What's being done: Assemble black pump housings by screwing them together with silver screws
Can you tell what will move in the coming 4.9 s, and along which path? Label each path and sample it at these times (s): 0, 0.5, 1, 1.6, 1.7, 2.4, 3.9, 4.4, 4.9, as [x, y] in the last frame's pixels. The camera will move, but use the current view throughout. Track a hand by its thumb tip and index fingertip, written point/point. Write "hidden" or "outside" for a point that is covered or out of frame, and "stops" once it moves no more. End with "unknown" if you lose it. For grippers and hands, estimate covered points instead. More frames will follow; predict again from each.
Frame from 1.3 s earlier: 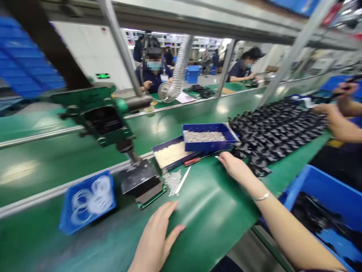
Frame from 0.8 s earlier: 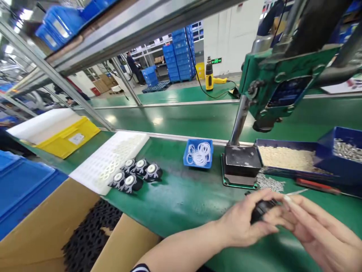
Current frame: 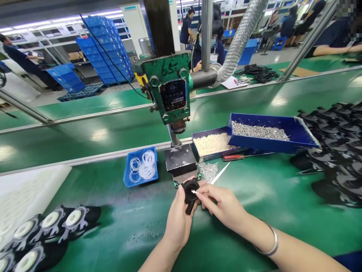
black pump cover with spout: [191, 192] [194, 188] [198, 211] [196, 213] [204, 200] [198, 193] [182, 147] [182, 145] [185, 162]
black pump housing with white impeller: [78, 221] [78, 221] [78, 221] [105, 218] [122, 217] [200, 213] [184, 161] [185, 158] [187, 177]
press lever with red knob: [207, 34] [207, 34] [207, 34] [207, 34] [207, 34] [207, 34] hidden hidden outside
small white swab stick: [196, 193] [198, 193] [197, 206] [196, 229] [201, 215] hidden hidden hidden hidden
left hand: [180, 186]/[191, 178] [194, 195]/[193, 179] [200, 228]/[207, 211] [112, 217]/[114, 197] unknown
right hand: [200, 196]/[198, 199] [203, 198]/[202, 206] [204, 201]/[194, 202] [203, 210]/[198, 206] [206, 194]/[205, 195] [196, 195]/[202, 192] unknown

